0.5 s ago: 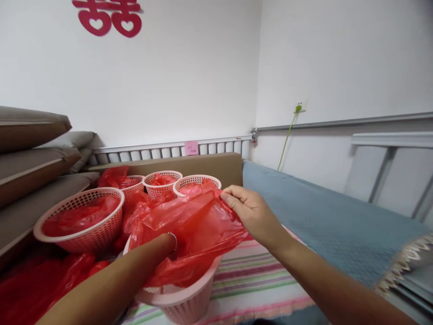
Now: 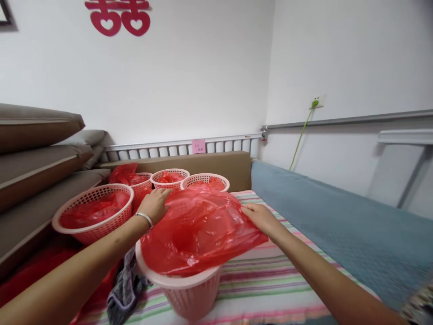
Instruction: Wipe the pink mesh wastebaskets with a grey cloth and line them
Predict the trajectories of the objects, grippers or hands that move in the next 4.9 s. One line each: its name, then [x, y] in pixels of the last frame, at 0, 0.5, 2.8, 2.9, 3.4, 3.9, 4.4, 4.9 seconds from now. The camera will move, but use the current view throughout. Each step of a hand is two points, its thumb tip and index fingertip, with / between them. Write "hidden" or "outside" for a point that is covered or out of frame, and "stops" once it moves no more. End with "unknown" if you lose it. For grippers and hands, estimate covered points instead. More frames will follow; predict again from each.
pink mesh wastebasket: [188, 266] [188, 266] hidden [188, 256] stops
red plastic bag: [200, 232] [189, 228] hidden [184, 240] [180, 242] [185, 257] [183, 244] [183, 250]
left hand: [169, 209]/[173, 194] [164, 192]/[161, 198] unknown
right hand: [242, 209]/[245, 219] [227, 202]/[223, 194] unknown

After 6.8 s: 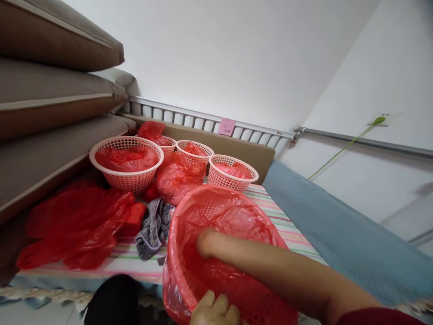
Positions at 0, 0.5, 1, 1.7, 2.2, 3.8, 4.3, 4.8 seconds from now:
pink mesh wastebasket: hidden hidden [224, 257] [204, 224] [208, 229] [202, 232] stops
red plastic bag: hidden hidden [224, 252] [229, 223] [226, 225] [211, 228] [214, 228] [217, 227]

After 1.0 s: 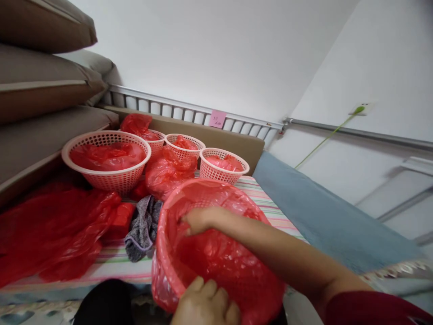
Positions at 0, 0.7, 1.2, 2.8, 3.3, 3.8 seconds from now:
pink mesh wastebasket: [216, 253] [368, 288] [306, 280] [223, 233] [234, 236] [248, 239]
red plastic bag: [216, 250] [221, 221] [218, 222] [203, 225] [206, 224] [209, 224]
left hand: [234, 298]/[227, 316] [238, 278]/[253, 255] [166, 249]/[174, 247] [164, 195]/[168, 201] unknown
right hand: [176, 229]/[173, 221] [271, 234]/[259, 230] [261, 247]/[258, 243] unknown

